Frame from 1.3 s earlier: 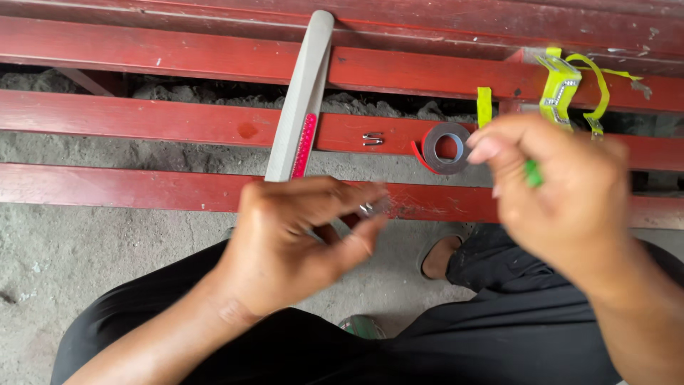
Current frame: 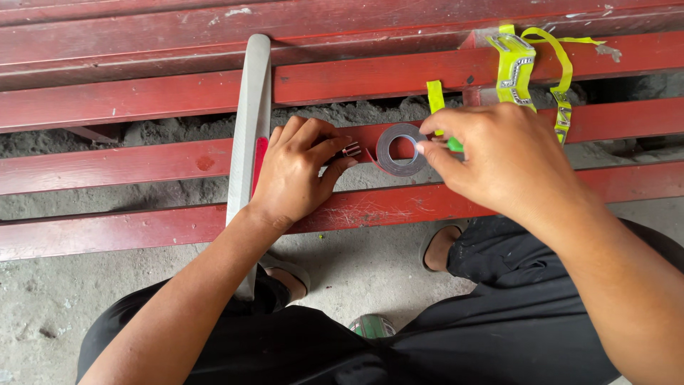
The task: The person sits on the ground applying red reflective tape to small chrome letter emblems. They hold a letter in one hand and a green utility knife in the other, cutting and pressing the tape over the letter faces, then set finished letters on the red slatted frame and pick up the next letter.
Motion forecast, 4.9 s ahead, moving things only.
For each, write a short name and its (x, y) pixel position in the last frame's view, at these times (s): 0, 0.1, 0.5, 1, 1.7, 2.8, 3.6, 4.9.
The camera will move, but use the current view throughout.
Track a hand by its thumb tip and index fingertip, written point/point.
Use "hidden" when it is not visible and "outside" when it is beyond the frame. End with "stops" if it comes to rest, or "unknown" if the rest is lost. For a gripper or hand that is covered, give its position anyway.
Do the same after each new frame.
green utility knife: (455, 144) (471, 134) (616, 97) (637, 138) (609, 146) (637, 185) (656, 195) (628, 191)
narrow yellow strip with chrome letters: (562, 96) (562, 96) (562, 96) (562, 96) (574, 113) (581, 124) (582, 124) (576, 120)
left hand: (356, 161)/(352, 142) (353, 160)/(350, 141) (353, 159)/(354, 135) (488, 208)/(493, 194) (578, 194)/(569, 175) (574, 212)/(572, 200) (571, 208)/(552, 190) (579, 197)/(546, 194)
right hand: (424, 147)/(428, 131) (434, 134)/(438, 121) (556, 93)/(560, 85) (592, 159)/(600, 152) (560, 164)/(569, 172) (550, 166)/(541, 171) (570, 177)/(560, 180) (560, 213)/(553, 207)

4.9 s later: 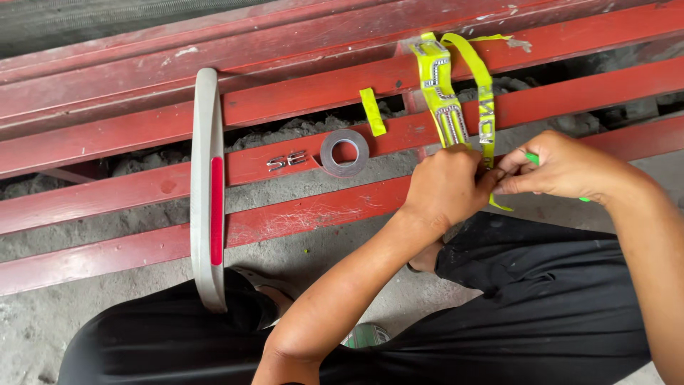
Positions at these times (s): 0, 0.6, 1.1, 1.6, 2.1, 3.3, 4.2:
green utility knife: (540, 164) (529, 159) (540, 162) (550, 164) (564, 162) (593, 172) (577, 155)
small chrome letter emblem: hidden hidden hidden hidden hidden (499, 164) (475, 164)
narrow yellow strip with chrome letters: (486, 107) (486, 102) (495, 104) (497, 108) (499, 108) (505, 106) (481, 110)
left hand: (499, 175)/(475, 176) (482, 172)/(474, 171) (492, 175)/(490, 167) (502, 179)/(499, 169) (497, 171)/(496, 164) (498, 165)/(496, 161) (475, 169)/(474, 164)
right hand: (487, 191)/(484, 187) (487, 183)/(480, 180) (497, 186)/(484, 180) (501, 188)/(490, 182) (509, 184)/(496, 181) (520, 181)/(512, 179) (543, 167)/(526, 168)

